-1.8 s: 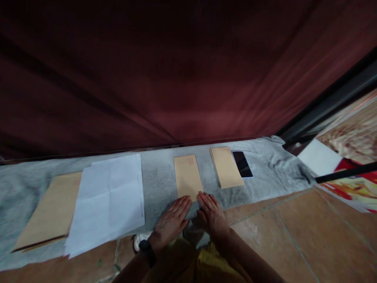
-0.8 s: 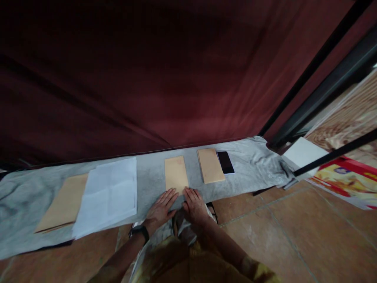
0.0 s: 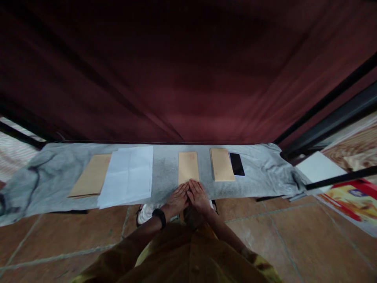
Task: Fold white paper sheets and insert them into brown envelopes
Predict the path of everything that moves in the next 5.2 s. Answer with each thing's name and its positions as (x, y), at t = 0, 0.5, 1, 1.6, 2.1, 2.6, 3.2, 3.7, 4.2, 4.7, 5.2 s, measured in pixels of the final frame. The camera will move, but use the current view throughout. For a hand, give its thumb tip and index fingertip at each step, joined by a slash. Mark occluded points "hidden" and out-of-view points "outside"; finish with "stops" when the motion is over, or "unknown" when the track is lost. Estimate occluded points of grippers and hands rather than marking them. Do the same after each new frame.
brown envelope: (188, 167) (188, 167) (188, 167) (188, 167) (188, 167) (188, 167) (188, 167) (188, 168) (188, 167) (191, 163) (201, 161)
left hand: (188, 200)/(192, 188) (184, 200)/(186, 187) (185, 204)/(187, 188) (186, 202)/(187, 188) (188, 200)/(191, 187) (188, 200)/(191, 186) (180, 186)/(177, 178) (183, 186)/(181, 184) (185, 185)/(183, 186) (188, 177)/(189, 177) (202, 182)/(201, 180)
right hand: (189, 193)/(188, 182) (197, 197)/(196, 186) (192, 198)/(191, 186) (189, 191)/(187, 181) (187, 179)/(185, 171) (189, 164)/(189, 158) (190, 199)/(187, 188) (190, 198)/(187, 187) (191, 195)/(188, 186) (197, 183)/(194, 179) (208, 180)/(210, 181)

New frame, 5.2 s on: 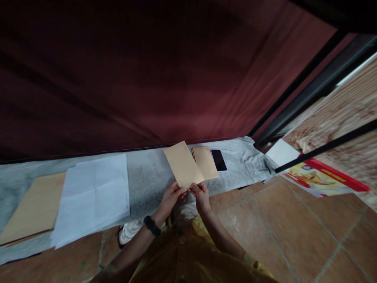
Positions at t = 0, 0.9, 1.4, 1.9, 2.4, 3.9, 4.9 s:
brown envelope: (183, 164) (197, 163) (197, 163) (209, 162) (208, 162) (205, 163) (204, 165)
left hand: (187, 187)/(186, 185) (184, 191)/(187, 178) (182, 192)/(193, 182) (190, 188)/(199, 177) (198, 181)/(196, 169) (186, 187)/(187, 178) (116, 206)/(111, 197)
right hand: (193, 184)/(195, 184) (206, 182)/(208, 183) (205, 182)/(208, 184) (215, 178)/(218, 181) (214, 173)/(216, 179) (215, 175)/(212, 182) (188, 195)/(187, 189)

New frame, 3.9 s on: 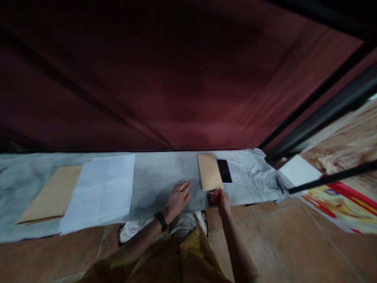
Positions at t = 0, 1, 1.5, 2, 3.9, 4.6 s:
white paper sheet: (100, 190) (100, 190) (105, 194) (103, 180) (164, 194) (163, 198)
white paper sheet: hidden hidden hidden (64, 198) hidden (96, 185)
left hand: (187, 194)/(190, 185) (118, 203)/(116, 194) (108, 188)/(105, 187) (106, 176)/(108, 178) unknown
right hand: (219, 186)/(215, 193) (189, 203)/(189, 197) (189, 205)/(188, 196) (182, 185)/(183, 182) (177, 217)/(171, 214) (183, 216)/(174, 209)

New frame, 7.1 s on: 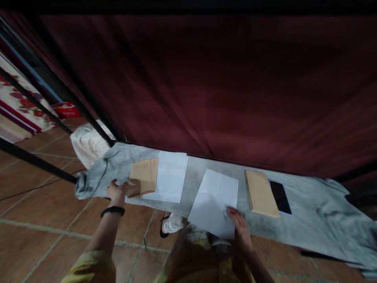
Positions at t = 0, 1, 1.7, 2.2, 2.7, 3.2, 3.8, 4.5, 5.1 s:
white paper sheet: (216, 202) (218, 202) (219, 197) (219, 192) (218, 190) stops
left hand: (130, 181)/(122, 178) (200, 221)/(215, 212) (199, 214)/(204, 215) (202, 196)/(201, 200) (203, 193)/(200, 194) (202, 190)/(199, 192) (203, 188)/(198, 189) stops
right hand: (232, 227)/(227, 215) (231, 226)/(226, 214) (232, 220)/(228, 215) (237, 206)/(235, 205) (235, 200)/(238, 198) (234, 196)/(237, 194) (234, 193)/(236, 194) (233, 192)/(237, 190) (235, 192)/(238, 190)

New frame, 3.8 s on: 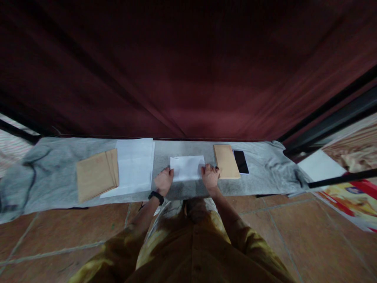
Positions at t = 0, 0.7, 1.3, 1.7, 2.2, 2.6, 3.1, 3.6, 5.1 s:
left hand: (173, 171)/(169, 174) (173, 169)/(169, 172) (173, 168)/(169, 172) (173, 168)/(169, 172) (172, 168)/(167, 168) (190, 179)/(189, 169) (189, 182)/(190, 172) (188, 183)/(187, 172) (190, 177)/(191, 167)
right hand: (203, 169)/(206, 169) (202, 168)/(206, 166) (204, 168)/(207, 165) (193, 176)/(194, 168) (193, 176)/(194, 168) (194, 177)/(194, 168) (193, 175)/(193, 168) (190, 176)/(189, 168) (198, 177)/(199, 168)

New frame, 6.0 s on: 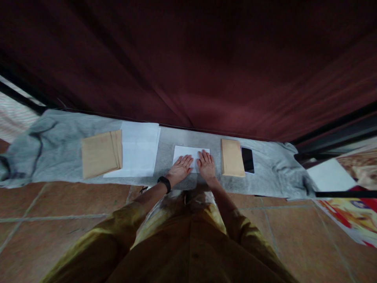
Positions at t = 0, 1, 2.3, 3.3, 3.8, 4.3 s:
left hand: (191, 169)/(193, 160) (193, 162)/(190, 152) (182, 172)/(181, 162) stops
right hand: (198, 160)/(199, 153) (204, 163)/(206, 155) (204, 163)/(206, 155) (202, 172)/(208, 164) (201, 159)/(202, 151) (192, 158)/(193, 150)

